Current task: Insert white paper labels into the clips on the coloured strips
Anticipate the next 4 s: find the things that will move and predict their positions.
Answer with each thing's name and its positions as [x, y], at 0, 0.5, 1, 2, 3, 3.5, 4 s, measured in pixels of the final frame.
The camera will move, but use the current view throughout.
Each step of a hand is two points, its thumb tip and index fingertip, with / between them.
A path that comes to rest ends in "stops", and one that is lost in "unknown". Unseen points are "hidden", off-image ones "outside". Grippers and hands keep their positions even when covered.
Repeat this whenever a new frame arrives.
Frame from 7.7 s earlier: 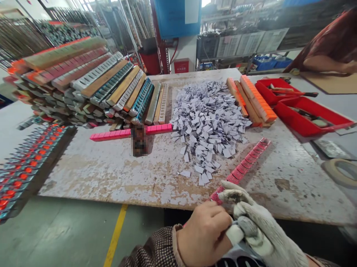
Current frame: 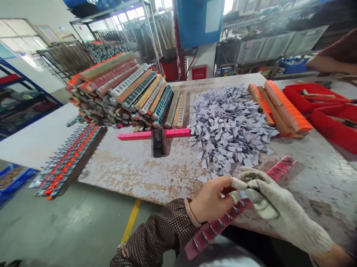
dark pink strip with clips: [240, 205] [240, 205] [240, 205] [238, 201] [230, 209] stops
white paper label: [243, 194] [257, 207] [264, 212] hidden hidden hidden hidden
white paper label: hidden hidden hidden hidden [239, 174] [250, 195] [260, 216]
left hand: [245, 198]/[245, 189] [254, 215]/[234, 217] [250, 214]/[236, 216] [245, 231]/[237, 209] [229, 176]/[233, 173] [252, 200]/[230, 205] [256, 219]/[237, 222]

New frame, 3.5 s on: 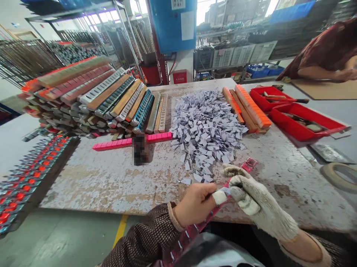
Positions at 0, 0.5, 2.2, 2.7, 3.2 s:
white paper label: [226, 191] [236, 210] hidden hidden hidden
white paper label: hidden hidden [229, 194] [235, 200] hidden
left hand: [227, 197]/[210, 205] [233, 214]/[217, 220] [227, 201]/[210, 207] [225, 203]/[212, 209] [207, 186]/[204, 182]

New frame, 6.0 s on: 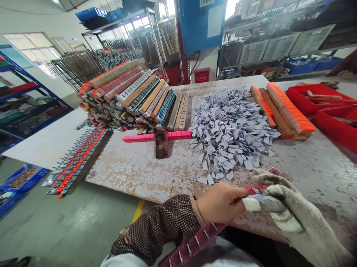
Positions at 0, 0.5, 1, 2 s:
dark pink strip with clips: [229, 219] [229, 219] [229, 219] [228, 209]
white paper label: [259, 199] [271, 208] hidden hidden
left hand: [255, 206]/[240, 209] [264, 218]/[244, 216] [249, 218]/[244, 209] [239, 190]/[237, 181]

